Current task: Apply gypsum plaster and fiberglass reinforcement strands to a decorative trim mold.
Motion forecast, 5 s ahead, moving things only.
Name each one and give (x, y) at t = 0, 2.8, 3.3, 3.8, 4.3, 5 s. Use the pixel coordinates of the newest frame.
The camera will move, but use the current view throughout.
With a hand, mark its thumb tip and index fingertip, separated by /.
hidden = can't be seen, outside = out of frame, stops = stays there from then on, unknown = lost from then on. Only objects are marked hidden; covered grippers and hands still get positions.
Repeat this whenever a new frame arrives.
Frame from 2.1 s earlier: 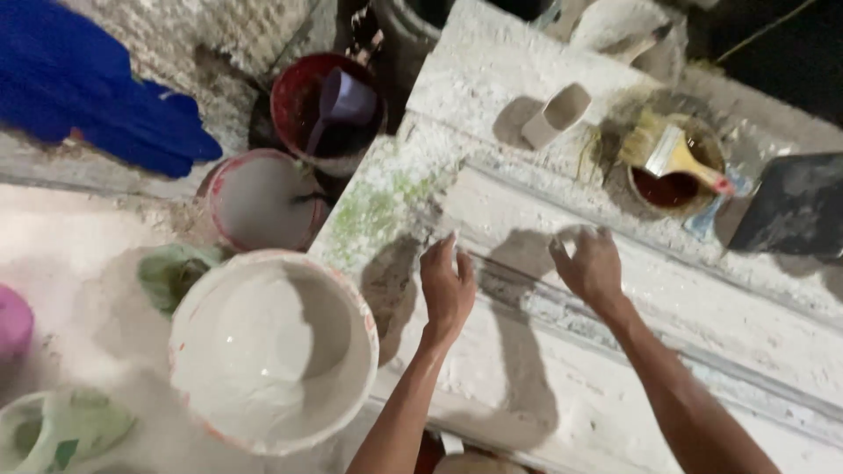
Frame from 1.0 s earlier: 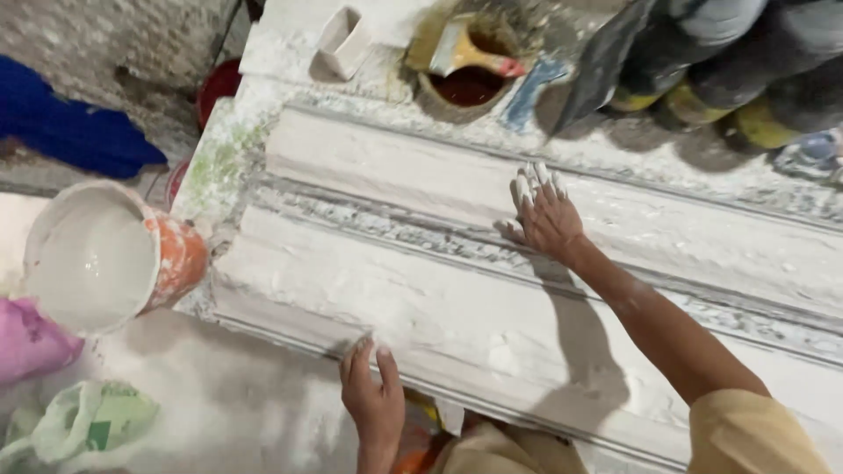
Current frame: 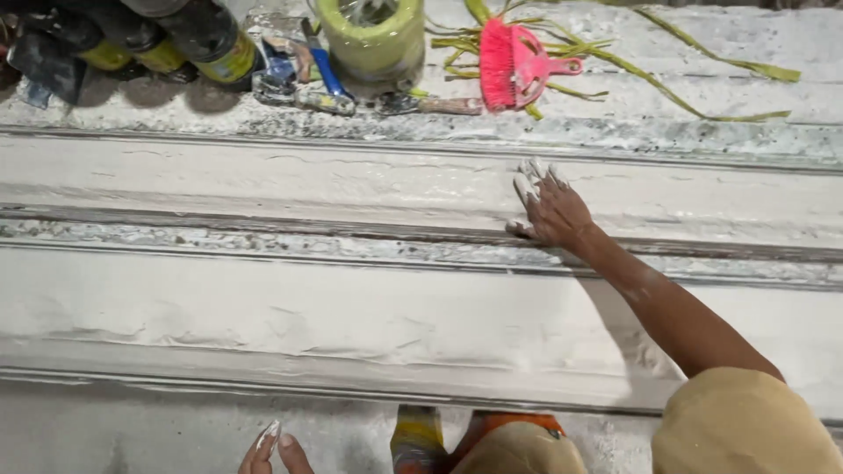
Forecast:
right hand: (504, 227)/(518, 180) (47, 189)/(64, 159) outside outside outside outside

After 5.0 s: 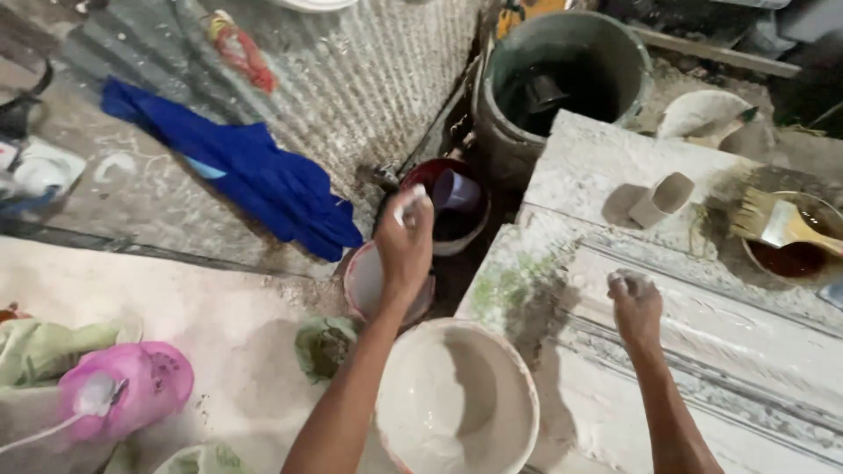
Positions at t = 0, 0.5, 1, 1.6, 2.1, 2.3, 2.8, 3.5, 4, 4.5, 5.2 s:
thin red wire piece: hidden hidden hidden hidden hidden hidden (241, 46) (474, 256) (555, 297) (553, 271) (544, 261)
left hand: (425, 195)/(419, 189) (277, 77)/(258, 84) (279, 83)/(289, 102) (266, 99)/(253, 82) (264, 89)/(255, 78) (251, 82)/(253, 79) (232, 52)/(232, 41) (461, 258)/(463, 248) (559, 305)/(554, 304) (548, 272)/(547, 268) (542, 265)/(541, 264)
right hand: (607, 276)/(610, 275) (591, 310)/(593, 313) (591, 319)/(586, 329) (598, 327)/(592, 333) (612, 336)/(601, 346) (612, 337)/(605, 346) (617, 340)/(608, 350) (578, 320)/(580, 312) (558, 308)/(558, 311) (556, 279)/(557, 273) (547, 277)/(549, 263)

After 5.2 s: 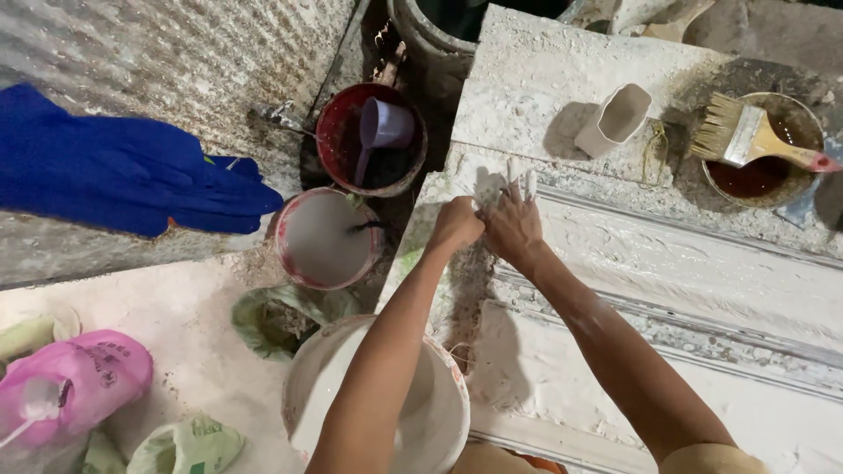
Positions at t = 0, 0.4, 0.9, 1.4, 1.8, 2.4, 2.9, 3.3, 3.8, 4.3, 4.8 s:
thin red wire piece: (479, 211) (481, 213) (478, 216) (468, 215) (508, 218) (503, 218) (500, 220) hidden hidden hidden hidden
left hand: (475, 219)/(476, 215) (479, 218)/(472, 208) (473, 222)/(469, 211) (462, 221)/(460, 214) (494, 212)/(498, 215) (494, 225)/(496, 220) (492, 225)/(496, 220) (503, 237)/(493, 212) (494, 256)/(485, 223) (491, 251)/(491, 208) (342, 295)/(312, 258)
right hand: (484, 227)/(487, 210) (485, 225)/(487, 208) (490, 221)/(489, 216) (478, 226)/(481, 208) (514, 234)/(542, 229) (510, 229)/(524, 223) (496, 268)/(509, 239) (503, 281)/(520, 257) (536, 267)/(564, 246) (597, 277)/(616, 243) (661, 213)/(677, 213)

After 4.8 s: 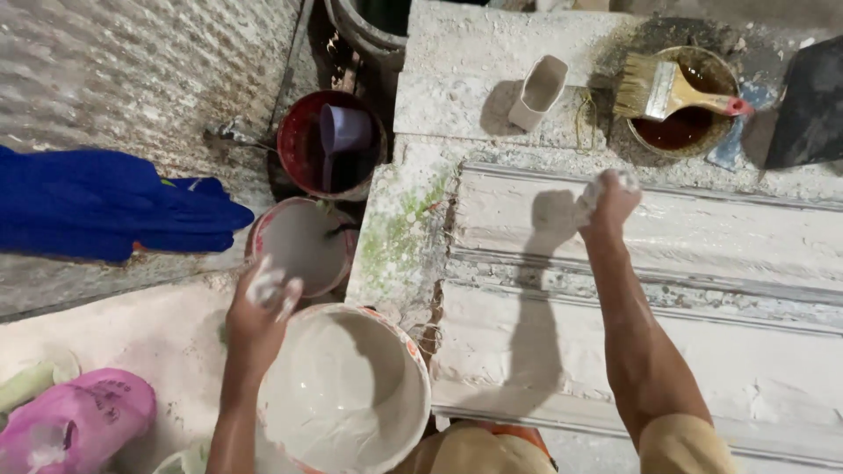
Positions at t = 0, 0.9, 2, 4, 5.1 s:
left hand: (295, 288)/(266, 258) (310, 312)/(331, 304) (291, 325)/(313, 307) (296, 333)/(314, 315) (300, 337)/(320, 317)
right hand: (602, 174)/(620, 173) (392, 338)/(402, 333) (445, 322)/(451, 320) (459, 286)/(464, 293) (430, 283)/(436, 266)

